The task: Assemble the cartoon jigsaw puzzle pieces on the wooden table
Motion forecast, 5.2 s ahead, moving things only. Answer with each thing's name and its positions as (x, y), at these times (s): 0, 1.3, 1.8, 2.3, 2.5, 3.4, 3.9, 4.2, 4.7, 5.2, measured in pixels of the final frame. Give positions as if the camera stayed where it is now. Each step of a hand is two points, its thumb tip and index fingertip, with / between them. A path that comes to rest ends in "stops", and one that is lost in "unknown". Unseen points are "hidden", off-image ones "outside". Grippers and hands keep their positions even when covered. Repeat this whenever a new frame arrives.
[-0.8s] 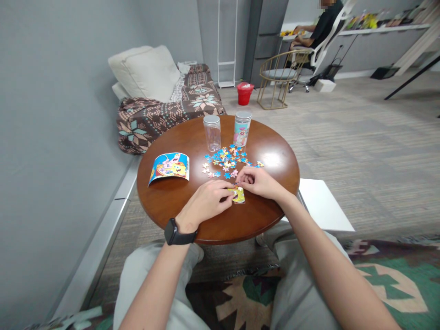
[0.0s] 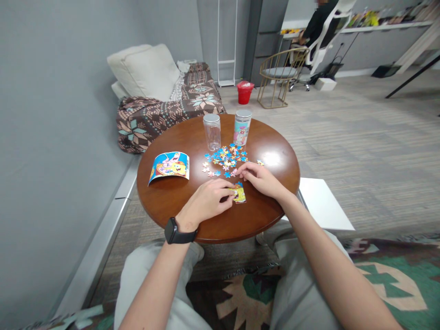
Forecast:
left hand: (231, 196)/(235, 200) (231, 188)/(235, 184) (221, 184)/(225, 181) (221, 185)/(227, 177) (224, 186)/(231, 179) (214, 182)/(217, 179) (212, 180)/(211, 172) (213, 182)/(215, 175) stops

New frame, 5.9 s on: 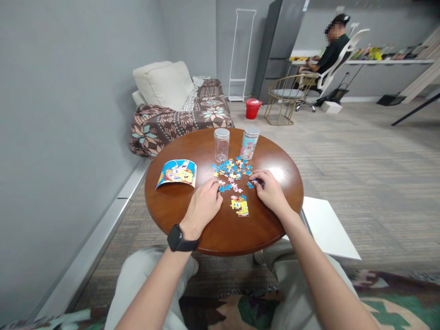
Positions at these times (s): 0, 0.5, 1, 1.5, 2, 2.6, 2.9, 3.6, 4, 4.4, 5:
left hand: (216, 192)/(221, 188) (217, 192)/(220, 188) (218, 193)/(220, 181) (219, 193)/(221, 182) (220, 195)/(221, 183) (221, 185)/(220, 176) (222, 186)/(221, 176) (223, 186)/(221, 179) (221, 186)/(218, 178) (222, 187)/(220, 177) (226, 190)/(227, 178)
right hand: (257, 183)/(251, 181) (256, 184)/(251, 182) (256, 183)/(251, 183) (256, 183)/(250, 183) (256, 184)/(249, 183) (256, 184)/(249, 184) (256, 184)/(249, 184) (256, 183)/(249, 183) (256, 183)/(250, 179) (251, 176)/(240, 167) (240, 183)/(230, 179)

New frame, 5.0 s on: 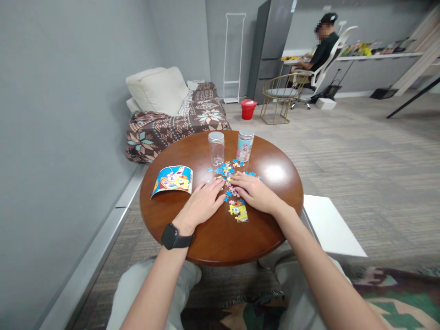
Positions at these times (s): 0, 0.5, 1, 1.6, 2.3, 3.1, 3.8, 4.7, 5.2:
left hand: (224, 195)/(224, 182) (218, 190)/(217, 186) (217, 190)/(219, 188) (223, 195)/(228, 190) (223, 195)/(227, 190) (223, 195)/(227, 190) (229, 199)/(235, 194) (224, 194)/(227, 187) (224, 194)/(227, 187)
right hand: (237, 186)/(227, 183) (245, 178)/(241, 184) (235, 189)/(226, 185) (239, 186)/(234, 188) (238, 186)/(232, 187) (240, 185)/(235, 183) (239, 184)/(239, 186) (239, 190)/(238, 188) (239, 193)/(235, 187)

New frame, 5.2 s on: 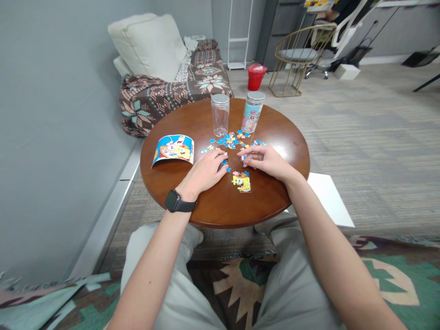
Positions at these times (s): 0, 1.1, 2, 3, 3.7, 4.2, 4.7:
pink and blue puzzle piece: (244, 159) (239, 167) (242, 160) stops
left hand: (227, 165)/(230, 159) (227, 165)/(230, 160) (223, 165)/(225, 158) (224, 166)/(228, 169) (229, 170)/(228, 172) (212, 159)/(214, 153) (221, 165)/(220, 152)
right hand: (242, 163)/(238, 158) (238, 166)/(239, 161) (252, 150)/(245, 150) (271, 148)/(265, 146) (268, 148)/(262, 146) (263, 152)/(256, 143) (259, 153)/(253, 142)

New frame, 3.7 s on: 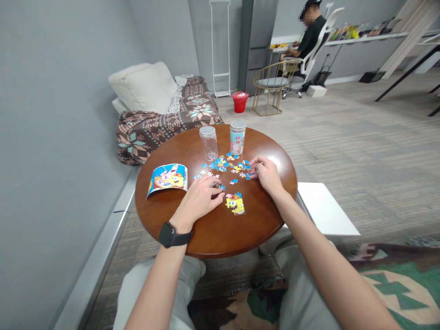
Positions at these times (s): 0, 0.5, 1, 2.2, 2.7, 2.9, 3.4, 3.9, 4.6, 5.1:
left hand: (222, 193)/(222, 194) (205, 184)/(207, 177) (215, 189)/(213, 176) (220, 193)/(221, 179) (214, 187)/(214, 179) stops
right hand: (256, 168)/(251, 166) (253, 171)/(245, 164) (249, 173)/(243, 163) (243, 172)/(238, 162) (224, 171)/(218, 164) (221, 171)/(218, 174) (229, 165)/(222, 162) (230, 166)/(222, 161) (232, 168)/(228, 160) (232, 170)/(227, 164)

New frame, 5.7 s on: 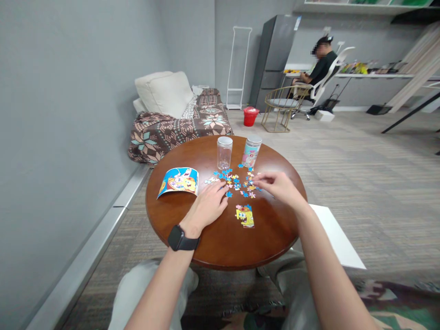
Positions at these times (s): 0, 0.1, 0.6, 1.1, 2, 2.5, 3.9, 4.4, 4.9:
multicolored puzzle piece: (253, 182) (263, 201) hidden hidden hidden hidden hidden hidden hidden
pink cartoon puzzle piece: hidden hidden hidden (229, 178) (243, 192) (246, 194) (241, 204) stops
left hand: (225, 196)/(229, 189) (226, 198)/(230, 190) (228, 200)/(231, 189) (228, 199)/(231, 190) (228, 198)/(230, 189) (228, 198)/(232, 192) (235, 213)/(235, 218) (236, 213)/(234, 220) (236, 214)/(239, 215)
right hand: (253, 184)/(251, 184) (259, 196)/(257, 197) (251, 188)/(244, 186) (229, 178)/(228, 178) (240, 192)/(243, 191) (243, 190)/(248, 191) (241, 200)/(240, 202) (243, 202)/(240, 203) (260, 189)/(253, 187)

